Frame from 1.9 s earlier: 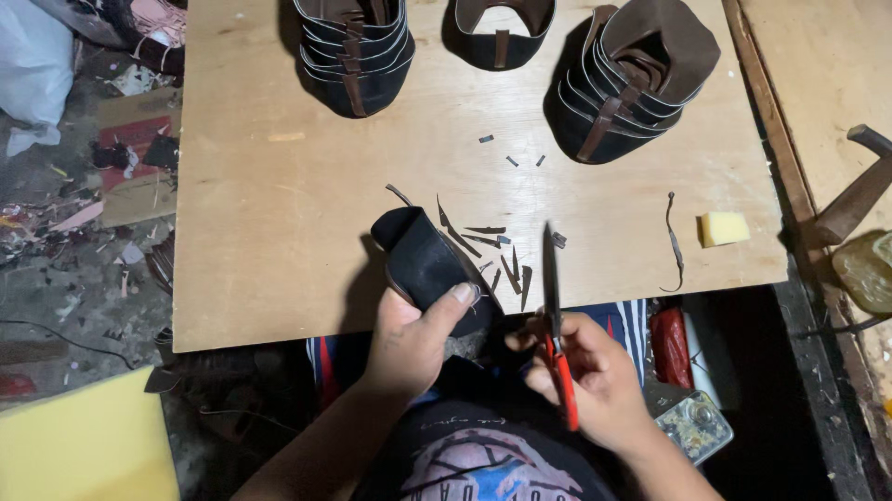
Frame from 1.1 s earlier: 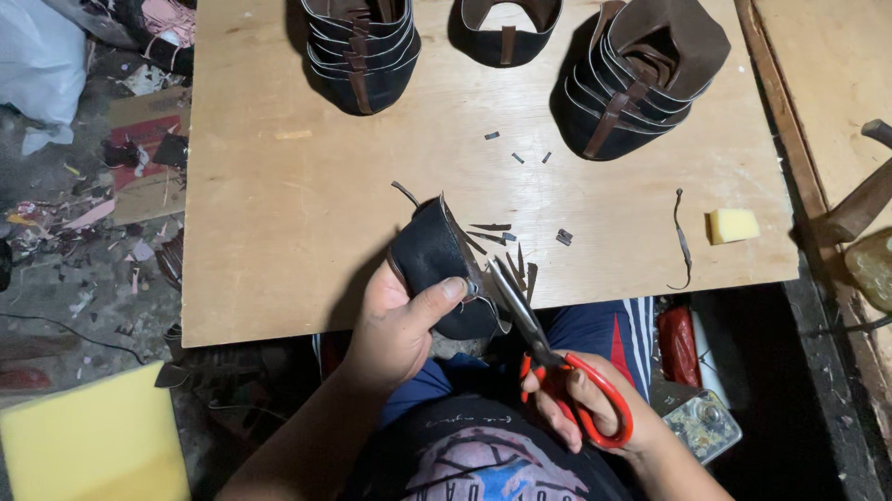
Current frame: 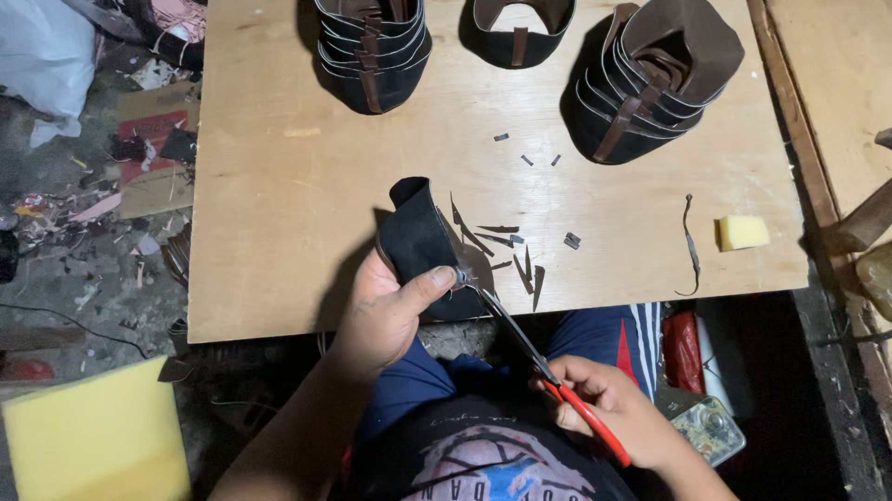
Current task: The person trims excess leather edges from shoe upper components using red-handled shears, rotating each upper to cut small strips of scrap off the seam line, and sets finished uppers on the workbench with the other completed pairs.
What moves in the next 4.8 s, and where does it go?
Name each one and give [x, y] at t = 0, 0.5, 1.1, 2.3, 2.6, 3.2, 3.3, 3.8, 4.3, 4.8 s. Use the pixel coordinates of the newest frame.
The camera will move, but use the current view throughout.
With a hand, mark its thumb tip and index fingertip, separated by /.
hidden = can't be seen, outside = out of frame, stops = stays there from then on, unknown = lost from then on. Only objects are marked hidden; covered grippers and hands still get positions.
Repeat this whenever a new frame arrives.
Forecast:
red-handled shears: [541, 369] [538, 359] [535, 350] [545, 352] [544, 350] [639, 296] [671, 280] [647, 249] [651, 264] [645, 259]
black leather shoe upper with brown strip: [424, 250] [450, 273] [468, 290] [451, 265] [454, 270] [484, 273] [490, 262] [418, 214] [502, 68] outside
left hand: [446, 274]/[442, 238] [472, 292]/[473, 248] [492, 309]/[488, 254] [496, 304]/[483, 255] [501, 305]/[487, 256] [504, 321]/[515, 268] [469, 319]/[484, 267] [391, 283]/[398, 248] [497, 125]/[494, 114] outside
right hand: [554, 418]/[540, 390] [545, 398]/[532, 380] [535, 397]/[526, 370] [537, 406]/[538, 351] [541, 397]/[538, 372] [572, 323]/[594, 299] [603, 300]/[627, 283] [621, 269]/[652, 256] [628, 285]/[657, 278] [631, 282]/[655, 270]

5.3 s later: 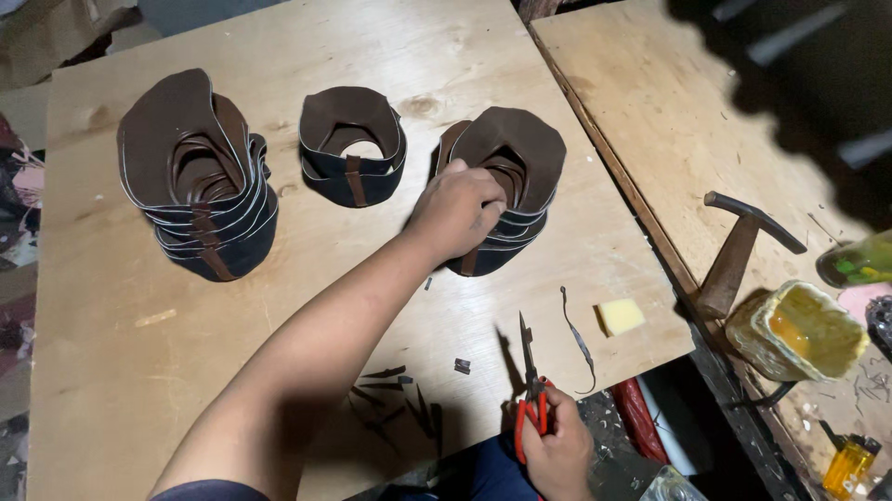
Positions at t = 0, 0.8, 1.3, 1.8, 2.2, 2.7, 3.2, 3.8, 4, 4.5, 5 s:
red-handled shears: [532, 379] [533, 380] [540, 385] [465, 489] outside outside outside outside outside outside outside
black leather shoe upper with brown strip: [510, 160] [462, 141] [441, 142] [419, 396] [348, 443] [329, 473] [331, 471] [342, 459] [354, 459] [333, 447] [341, 455]
small nested bunch of black leather shoe uppers: [513, 227] [480, 203] [517, 221] stops
left hand: [499, 201]/[501, 201] [420, 182]/[416, 191] [372, 220]/[359, 233] [317, 467]/[316, 461] outside outside outside outside outside outside outside
right hand: [524, 412]/[545, 391] [523, 415]/[544, 394] [525, 417]/[546, 398] outside/[459, 469] outside outside outside outside outside outside outside

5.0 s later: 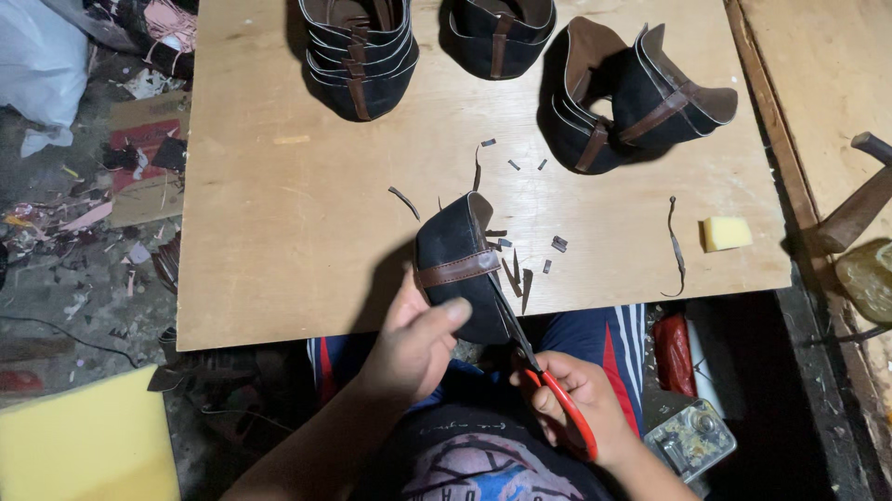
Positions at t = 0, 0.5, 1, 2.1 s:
red-handled shears: [527, 356] [578, 279] [510, 277] [523, 289]
black leather shoe upper with brown strip: [460, 270] [432, 237] [445, 237] [421, 235]
left hand: [456, 299]/[465, 250] [465, 292]/[450, 233] [486, 284]/[478, 249] [433, 255]/[426, 214]
right hand: [536, 391]/[519, 384] [536, 334]/[551, 295] [496, 293]/[525, 269] [521, 342]/[521, 312]

